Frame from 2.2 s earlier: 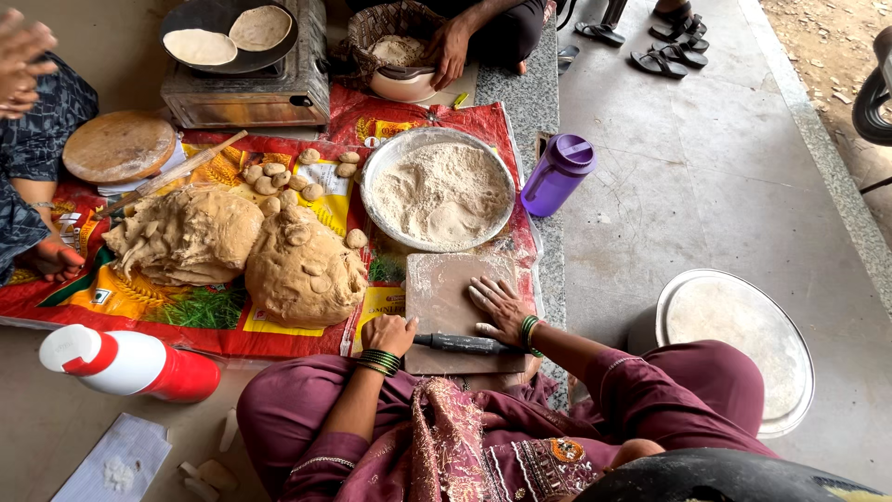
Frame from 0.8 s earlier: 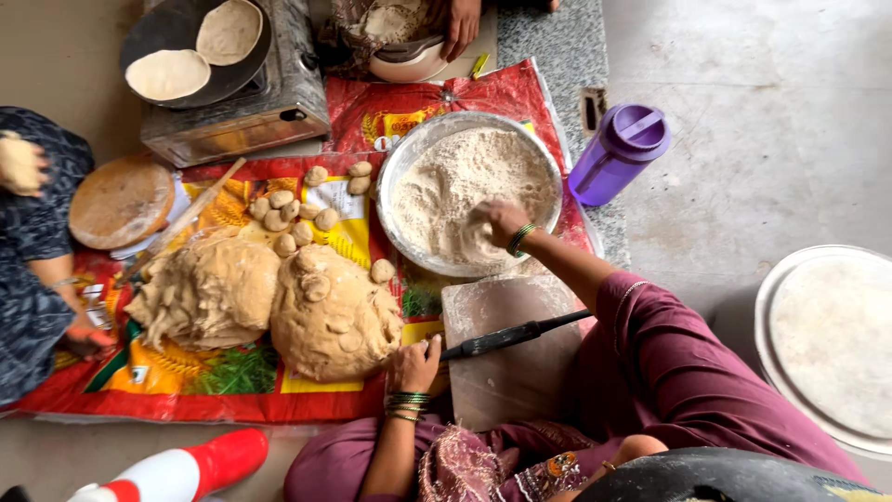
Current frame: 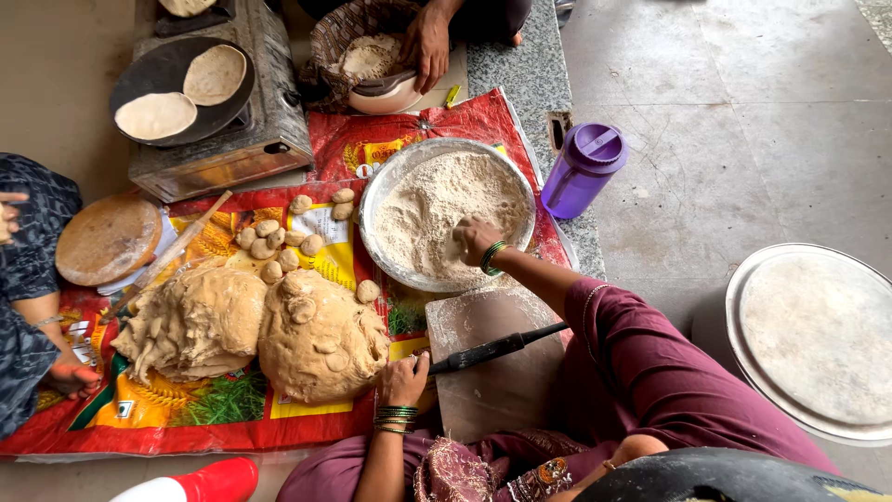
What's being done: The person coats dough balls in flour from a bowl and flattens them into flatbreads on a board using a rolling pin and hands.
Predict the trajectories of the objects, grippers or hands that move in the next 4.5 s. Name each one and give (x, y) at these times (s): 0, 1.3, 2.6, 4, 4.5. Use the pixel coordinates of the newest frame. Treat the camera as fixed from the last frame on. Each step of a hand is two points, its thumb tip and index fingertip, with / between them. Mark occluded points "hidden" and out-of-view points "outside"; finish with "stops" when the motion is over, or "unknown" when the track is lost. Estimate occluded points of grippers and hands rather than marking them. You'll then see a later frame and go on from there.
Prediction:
black rolling pin: (485, 351) (477, 371) (469, 332) (482, 365) (476, 368)
dough ball / flatbread: hidden (477, 329) (478, 347) (477, 236) (447, 233)
left hand: (424, 353)/(415, 374) (438, 359)/(421, 370) (420, 314)/(408, 283) (399, 355)/(395, 370) (400, 354)/(396, 372)
right hand: (456, 259)/(459, 245) (487, 364)/(476, 340) (496, 302)/(498, 267) (472, 240)/(468, 232) (464, 221)/(464, 213)

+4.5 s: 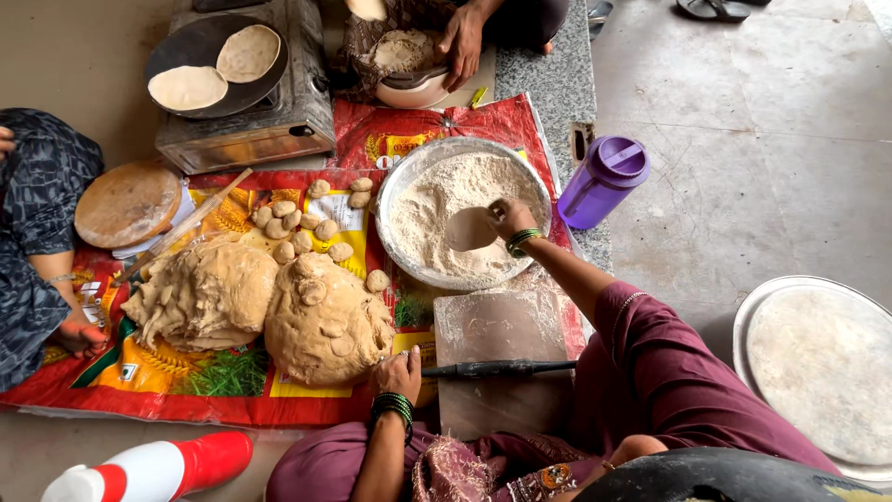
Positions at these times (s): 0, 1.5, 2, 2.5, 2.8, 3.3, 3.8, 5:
black rolling pin: (491, 368) (504, 345) (514, 358) (508, 347) (504, 329) (493, 316) (510, 392) (494, 343)
dough ball / flatbread: (471, 229) (506, 336) (506, 336) (506, 336) (506, 336) (506, 336) (498, 344) (492, 333)
left hand: (415, 347)/(410, 365) (433, 338)/(419, 337) (462, 361)/(461, 330) (460, 339)/(456, 308) (457, 307)/(458, 276) (445, 289)/(438, 258) (470, 405)/(453, 394) (447, 318)/(437, 283)
right hand: (489, 217)/(489, 210) (548, 328)/(550, 295) (549, 325)/(548, 287) (545, 321)/(544, 287) (541, 302)/(546, 268) (526, 290)/(531, 256) (520, 346)/(518, 315) (536, 334)/(541, 299)

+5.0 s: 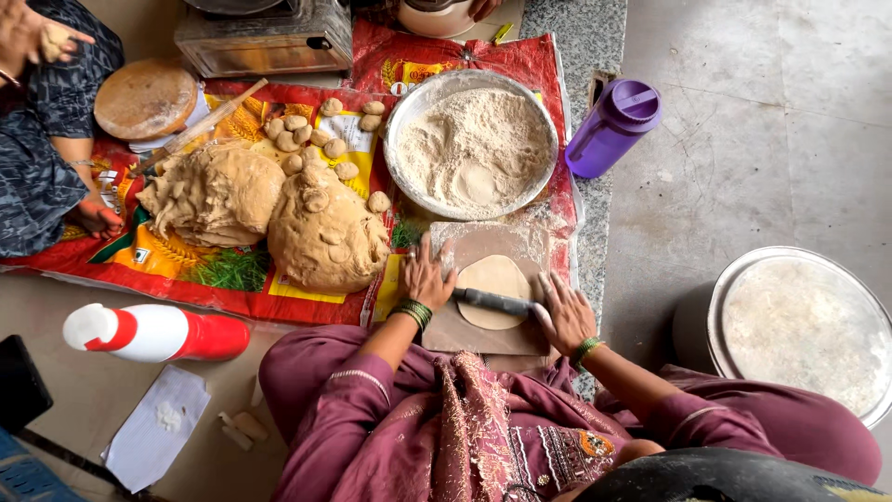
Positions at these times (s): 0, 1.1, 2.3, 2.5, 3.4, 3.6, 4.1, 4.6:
black rolling pin: (493, 301) (484, 340) (491, 337) (480, 334) (489, 337) (482, 336) (472, 297) (468, 292)
dough ball / flatbread: (493, 291) (478, 301) (242, 24) stops
dough ball / flatbread: (378, 202) (378, 202) (389, 210) (410, 220) (495, 264) (490, 275) (528, 244) (534, 194)
left hand: (451, 272)/(446, 238) (440, 323)/(422, 338) (458, 310)/(439, 319) (449, 309)/(432, 323) (439, 320)/(418, 333) (439, 319)/(419, 326) (425, 298)/(414, 308) (412, 293)/(401, 307)
right hand: (535, 297)/(544, 265) (476, 278)/(483, 260) (387, 222)/(365, 208) (391, 231)/(387, 219) (497, 268)/(489, 251) (499, 292)/(496, 270) (524, 261)/(515, 244) (528, 202)/(524, 191)

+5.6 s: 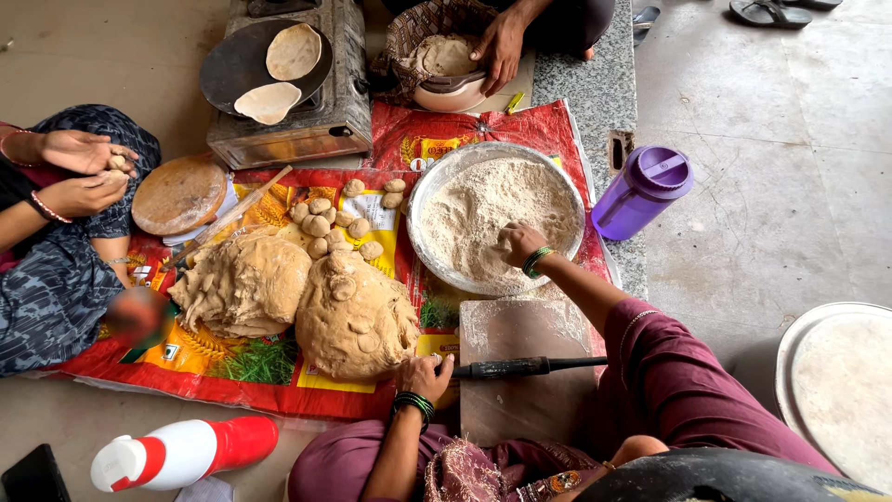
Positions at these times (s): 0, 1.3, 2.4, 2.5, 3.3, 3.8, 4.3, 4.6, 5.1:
black rolling pin: (509, 368) (517, 398) (514, 335) (513, 332) (526, 348) (523, 387) (522, 394) (517, 381) (506, 366)
dough ball / flatbread: (505, 245) (518, 362) (531, 352) (531, 352) (531, 352) (521, 364) (540, 351) (520, 235) (488, 230)
left hand: (450, 355)/(437, 373) (463, 373)/(449, 379) (462, 312)/(455, 279) (463, 315)/(459, 280) (482, 327)/(476, 294) (488, 397)/(470, 380) (469, 382)/(456, 394) (451, 351)/(444, 362) (443, 343)/(437, 359)
right hand: (486, 252)/(497, 243) (516, 367)/(506, 341) (552, 317)/(560, 282) (555, 315)/(565, 282) (560, 325)/(566, 289) (520, 349)/(525, 317) (538, 327)/(531, 311) (524, 252)/(518, 250) (505, 209)/(502, 204)

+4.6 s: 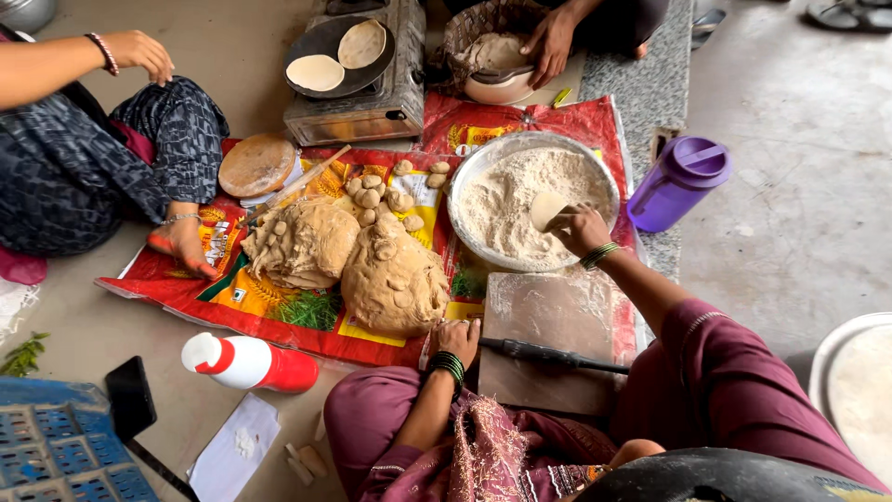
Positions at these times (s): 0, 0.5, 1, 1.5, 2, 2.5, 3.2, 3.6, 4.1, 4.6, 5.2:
black rolling pin: (537, 354) (526, 339) (528, 344) (533, 358) (532, 351) (536, 328) (538, 324) (531, 303) (530, 362) (544, 393) (530, 362)
dough ball / flatbread: (549, 211) (520, 207) (533, 234) (531, 317) (548, 319) (542, 323) (542, 323) (542, 323) (542, 323) (535, 342) (538, 328)
left hand: (475, 319)/(468, 330) (469, 311)/(462, 326) (470, 314)/(464, 324) (475, 327)/(465, 339) (495, 339)/(471, 352) (472, 308)/(476, 274) (489, 309)/(489, 277) (489, 265)/(488, 237) (487, 352)/(475, 355) (497, 356)/(473, 374) (480, 339)/(466, 359)
right hand: (553, 231)/(548, 229) (540, 190)/(538, 186) (537, 233)/(532, 234) (553, 315)/(536, 313) (565, 346)/(554, 328) (578, 311)/(581, 279) (576, 309)/(583, 272) (566, 275)/(573, 245) (573, 361)/(580, 327) (528, 317)/(534, 300) (578, 349)/(574, 339)

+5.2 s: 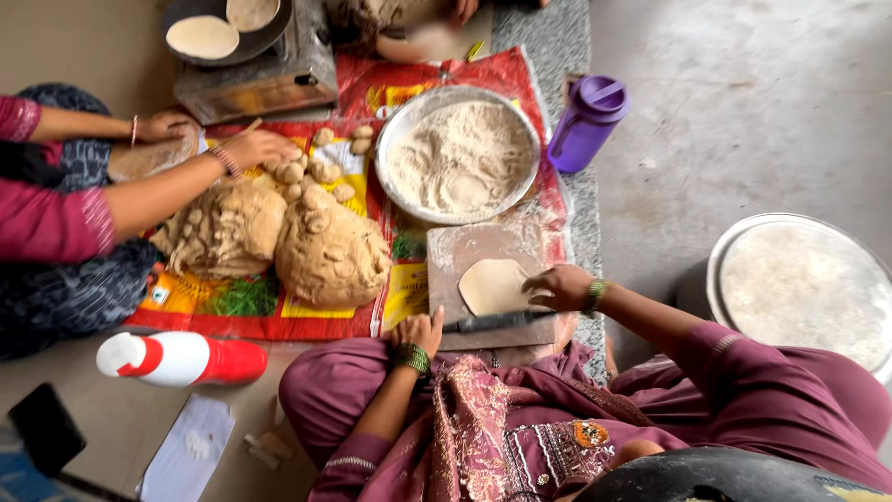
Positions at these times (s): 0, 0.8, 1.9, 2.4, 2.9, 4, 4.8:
black rolling pin: (491, 322) (486, 252) (498, 289) (495, 327) (490, 306) (485, 293) (508, 309)
dough ball / flatbread: (495, 287) (493, 282) (486, 293) (499, 237) (486, 290) (488, 295) (497, 308)
left hand: (440, 308)/(429, 329) (439, 216)/(430, 196) (455, 306)/(449, 337) (456, 307)/(435, 318) (448, 297)/(431, 311) (432, 272)/(423, 287) (440, 277)/(430, 300)
right hand: (535, 302)/(529, 293) (519, 223)/(526, 192) (496, 303)/(486, 292) (502, 228)/(497, 227) (535, 308)/(528, 288) (512, 317)/(497, 276) (502, 297)/(487, 280)

